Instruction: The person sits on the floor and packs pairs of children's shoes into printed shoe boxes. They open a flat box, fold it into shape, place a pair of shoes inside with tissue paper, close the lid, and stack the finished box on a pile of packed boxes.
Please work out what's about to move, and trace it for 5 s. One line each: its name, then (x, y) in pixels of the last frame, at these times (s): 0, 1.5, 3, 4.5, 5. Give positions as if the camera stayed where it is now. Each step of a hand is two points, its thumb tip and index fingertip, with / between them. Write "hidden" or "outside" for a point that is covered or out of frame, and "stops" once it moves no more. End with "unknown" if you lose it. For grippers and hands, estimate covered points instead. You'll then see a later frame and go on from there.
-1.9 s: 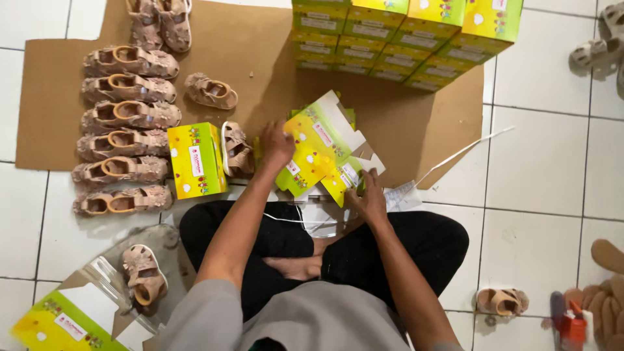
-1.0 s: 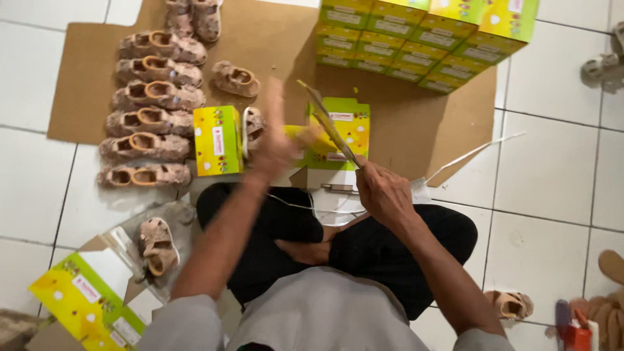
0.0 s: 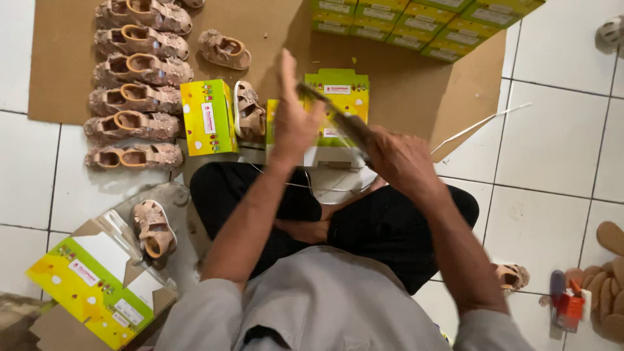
yellow-green printed shoe box: (339, 119) (332, 126) (334, 127) (338, 130) (386, 163)
left hand: (316, 100)/(284, 56) (330, 133)/(315, 84) (327, 133)/(308, 89) (336, 169)/(331, 104) (351, 166)/(351, 135)
right hand: (370, 142)/(368, 132) (354, 135)/(331, 109) (356, 156)/(369, 123) (374, 134)/(366, 135) (382, 176)/(381, 146)

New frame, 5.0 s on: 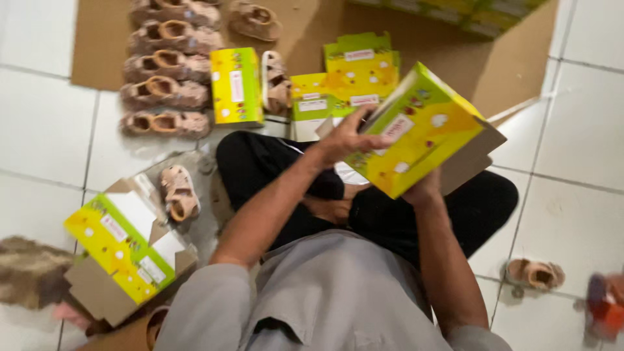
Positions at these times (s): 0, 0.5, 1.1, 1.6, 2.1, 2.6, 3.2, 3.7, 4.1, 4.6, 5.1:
yellow-green printed shoe box: (421, 132) (401, 135) (384, 72) (386, 70) (386, 70) (386, 70) (386, 70) (386, 70) (386, 70) (385, 58) (350, 81)
pink children's sandal: (276, 83) (276, 83) (267, 78) (308, 68) (346, 88) (345, 94) (358, 102) (364, 108) (349, 123) (402, 88) (402, 73)
pink children's sandal: (254, 20) (254, 20) (254, 20) (254, 20) (250, 24) (293, 42) (320, 104) (326, 101) (318, 118) (350, 106) (339, 140)
left hand: (381, 139)/(382, 111) (370, 140)/(376, 121) (292, 108)/(289, 92) (321, 120)/(320, 109) (279, 55)/(263, 24) (281, 75)/(283, 67) (310, 115)/(305, 93) (311, 113)/(294, 86) (305, 102)/(326, 97) (355, 119)/(365, 68) (349, 140)/(344, 118)
right hand: (414, 151)/(413, 122) (399, 164)/(384, 142) (377, 107)/(381, 94) (359, 109)/(332, 112) (367, 113)/(353, 105) (364, 115)/(344, 114) (371, 116)/(355, 116) (379, 117)/(360, 104) (368, 135)/(345, 133) (416, 102)/(403, 92) (408, 102)/(404, 86)

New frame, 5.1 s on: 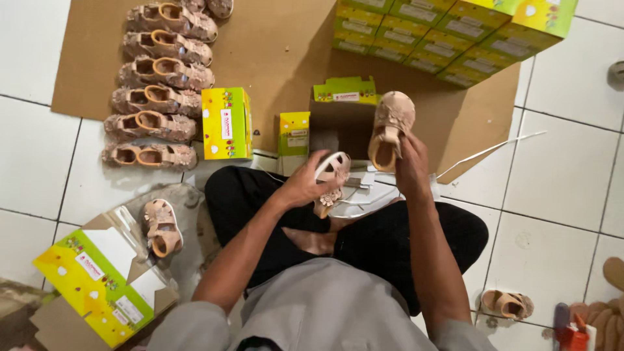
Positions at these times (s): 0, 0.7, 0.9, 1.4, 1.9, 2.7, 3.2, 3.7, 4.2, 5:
yellow-green printed shoe box: (343, 127) (343, 127) (343, 127) (343, 127) (343, 127) (343, 127) (347, 137) (349, 138) (350, 136) (357, 143)
pink children's sandal: (391, 130) (370, 184) (370, 185) (341, 137) (335, 135) (337, 152) stops
pink children's sandal: (331, 181) (336, 177) (336, 177) (323, 195) (321, 186) (342, 207) (346, 141) (335, 149) (324, 143) (339, 140)
left hand: (340, 180)/(336, 157) (310, 158)/(340, 160) (312, 159)/(341, 161) (340, 188)/(327, 170) (340, 184)/(332, 167) (356, 226)/(353, 194) (323, 158)/(308, 146) (324, 160)/(308, 145) (327, 162)/(309, 147) (328, 142)/(325, 136)
right hand: (396, 145)/(392, 131) (378, 185)/(369, 179) (376, 188)/(368, 178) (361, 147)/(363, 139) (357, 144)/(351, 128) (361, 214)/(355, 202) (367, 163)/(370, 139) (350, 165)/(349, 145) (345, 163)/(335, 151) (380, 154)/(390, 143)

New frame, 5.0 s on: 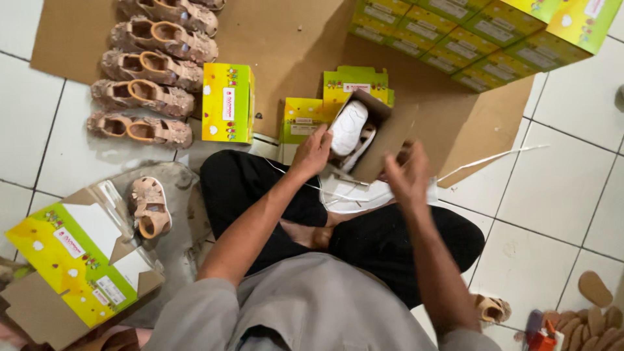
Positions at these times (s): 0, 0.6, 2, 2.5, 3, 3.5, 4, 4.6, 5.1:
yellow-green printed shoe box: (363, 137) (346, 156) (341, 168) (341, 165) (335, 162) (337, 165) (335, 166) (332, 168) (331, 162)
left hand: (330, 131)/(327, 125) (340, 134)/(344, 129) (319, 156)/(336, 138) (325, 140)/(325, 137) (314, 130)/(324, 136) (331, 154)/(334, 142) (331, 147)/(332, 146) (329, 161)/(321, 140) (328, 162)/(326, 132)
right hand: (385, 151)/(396, 140) (372, 145)/(377, 135) (374, 150)/(366, 146) (373, 166)/(377, 148) (357, 153)/(364, 142) (360, 154)/(358, 147) (356, 153)/(359, 148) (357, 151)/(371, 145) (370, 156)/(391, 143)

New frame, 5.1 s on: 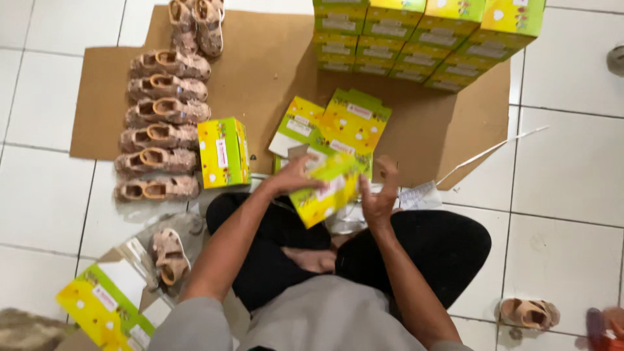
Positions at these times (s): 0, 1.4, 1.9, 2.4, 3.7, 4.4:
yellow-green printed shoe box: (330, 187) (409, 132) outside outside (440, 29) (440, 29)
yellow-green printed shoe box: (333, 129) (333, 129) (333, 129) (333, 129) (388, 149) (389, 142)
left hand: (326, 188)/(321, 160) (316, 176)/(311, 160) (304, 26)/(299, 21) outside (310, 157)/(311, 138) (339, 175)/(304, 136)
right hand: (361, 174)/(379, 158) (452, 150)/(433, 143) outside outside (420, 181)/(408, 174) (383, 188)/(385, 185)

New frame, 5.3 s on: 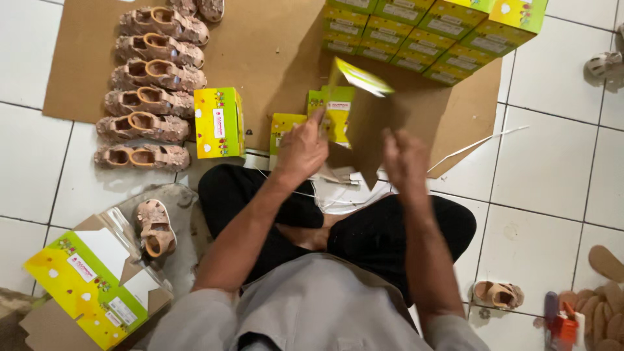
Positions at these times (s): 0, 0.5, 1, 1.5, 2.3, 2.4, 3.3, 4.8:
yellow-green printed shoe box: (366, 119) (323, 149) (337, 150) (336, 161) (338, 168) (338, 165) (335, 163) (362, 151)
left hand: (324, 134)/(321, 119) (294, 128)/(282, 106) (302, 139)/(300, 127) (309, 151)/(303, 127) (326, 166)/(307, 122) (328, 167)/(308, 122) (323, 155)/(298, 122) (334, 166)/(331, 146)
right hand: (386, 133)/(387, 147) (361, 149)/(362, 149) (345, 139)/(325, 116) (348, 166)/(319, 146) (385, 168)/(388, 138) (372, 176)/(380, 145) (346, 171)/(364, 157) (374, 166)/(353, 157)

